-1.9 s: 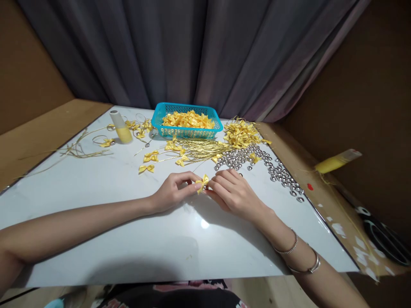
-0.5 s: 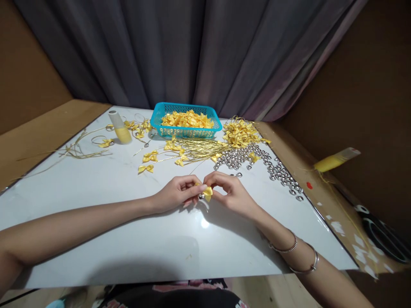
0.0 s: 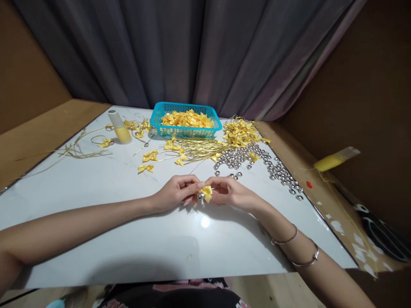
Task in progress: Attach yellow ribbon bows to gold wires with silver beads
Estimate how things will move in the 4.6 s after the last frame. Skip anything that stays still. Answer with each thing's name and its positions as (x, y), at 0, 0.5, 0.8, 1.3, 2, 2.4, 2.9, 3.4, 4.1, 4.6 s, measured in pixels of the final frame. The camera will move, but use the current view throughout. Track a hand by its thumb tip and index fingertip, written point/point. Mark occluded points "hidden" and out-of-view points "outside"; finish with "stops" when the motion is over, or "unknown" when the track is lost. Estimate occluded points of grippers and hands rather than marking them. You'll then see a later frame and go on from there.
left hand: (204, 184)/(201, 195) (206, 185)/(201, 196) (205, 187)/(200, 198) (203, 182)/(200, 192) (205, 184)/(201, 188) (205, 184)/(201, 188) (204, 185)/(203, 190) (205, 184)/(201, 191) (206, 191)/(202, 196) (205, 182)/(203, 183)
right hand: (206, 200)/(206, 196) (206, 192)/(215, 202) (211, 193)/(213, 199) (205, 183)/(211, 190) (202, 195)/(212, 196) (202, 196)/(213, 197) (200, 200)/(210, 196) (212, 192)/(210, 199) (210, 191)/(214, 199) (210, 181)/(215, 194)

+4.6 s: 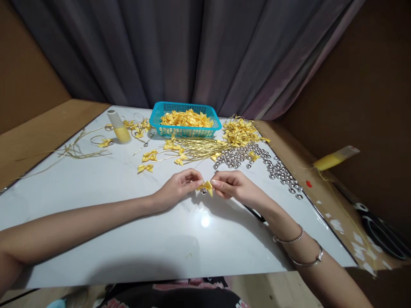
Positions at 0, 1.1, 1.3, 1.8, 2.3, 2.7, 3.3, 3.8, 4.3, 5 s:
thin gold wire: hidden hidden hidden hidden hidden hidden (193, 132) (214, 107) (202, 162) (201, 180)
left hand: (204, 182)/(203, 183) (204, 184)/(207, 184) (202, 180)/(205, 181) (202, 181)/(204, 184) (197, 184)/(199, 191) (188, 179)/(199, 179) (197, 214)/(192, 220) (201, 200)/(206, 202) (191, 170)/(198, 164) (189, 176)/(195, 164)
right hand: (210, 181)/(214, 193) (226, 179)/(222, 184) (236, 198)/(226, 201) (239, 204)/(232, 206) (229, 202)/(222, 203) (214, 161)/(210, 160) (201, 131)/(199, 139) (216, 94)/(218, 102) (202, 158)/(207, 164) (203, 156)/(207, 161)

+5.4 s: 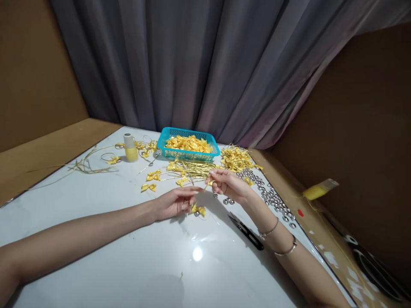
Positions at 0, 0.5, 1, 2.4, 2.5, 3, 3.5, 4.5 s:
thin gold wire: (203, 191) (202, 191) (199, 195) (201, 195) (201, 195) (202, 204) (202, 219) (200, 213)
left hand: (197, 193)/(202, 190) (195, 195)/(191, 199) (190, 184)/(188, 190) (198, 190)/(197, 192) (198, 192)/(198, 195) (200, 202)/(193, 207) (203, 220)/(196, 216) (200, 214)/(195, 221)
right hand: (209, 174)/(211, 178) (211, 178)/(214, 182) (205, 186)/(206, 189) (208, 195)/(205, 194) (208, 198)/(204, 195) (209, 207)/(205, 199) (205, 222)/(203, 203) (201, 218)/(202, 218)

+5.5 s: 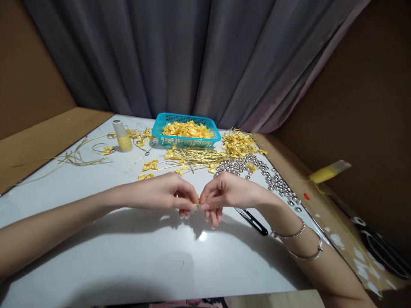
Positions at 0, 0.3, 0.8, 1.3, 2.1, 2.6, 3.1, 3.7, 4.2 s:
left hand: (195, 208)/(195, 215) (196, 208)/(196, 217) (195, 207)/(195, 213) (194, 210)/(192, 217) (192, 212)/(192, 218) (194, 206)/(195, 211) (195, 208)/(195, 213) (195, 200)/(198, 208) (196, 192)/(196, 187)
right hand: (199, 211)/(203, 214) (198, 214)/(201, 216) (197, 208)/(199, 210) (199, 214)/(198, 214) (204, 210)/(199, 217) (204, 205)/(196, 211) (209, 206)/(195, 214) (203, 201)/(196, 209) (207, 200)/(207, 209)

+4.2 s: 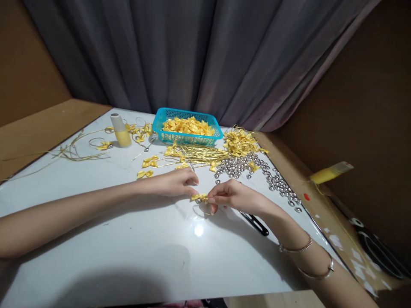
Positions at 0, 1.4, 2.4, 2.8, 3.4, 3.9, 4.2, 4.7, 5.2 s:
yellow ribbon bow with silver bead: (200, 198) (210, 193) (212, 194) (210, 200) (214, 199) (216, 196) (217, 194) (218, 197) (218, 199)
thin gold wire: (203, 208) (207, 202) (208, 202) (209, 207) (212, 206) (214, 207) stops
left hand: (197, 191)/(197, 186) (203, 195)/(204, 199) (207, 206)/(207, 200) (212, 194)/(205, 205) (213, 195)/(204, 204) (216, 201)/(210, 204) stops
right hand: (208, 199)/(209, 209) (218, 198)/(213, 208) (218, 199)/(216, 210) (217, 202)/(214, 214) (222, 201)/(216, 210) (223, 200)/(217, 210) (222, 201)/(215, 209) (224, 199)/(218, 186) (218, 198)/(217, 201)

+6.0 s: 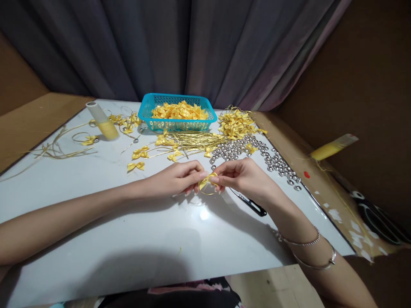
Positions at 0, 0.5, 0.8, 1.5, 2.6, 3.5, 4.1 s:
yellow ribbon bow with silver bead: (207, 181) (205, 181) (204, 181) (204, 182) (201, 174) (200, 181) (200, 177)
left hand: (208, 174)/(202, 184) (209, 177)/(196, 191) (208, 178)/(196, 191) (208, 181)/(196, 192) (205, 173)/(197, 183) (205, 181)/(193, 190) (203, 175)/(193, 182)
right hand: (204, 184)/(211, 182) (202, 184)/(209, 183) (201, 183)/(208, 184) (204, 184)/(208, 183) (200, 183)/(200, 183) (213, 167)/(219, 166) (209, 189)/(210, 170)

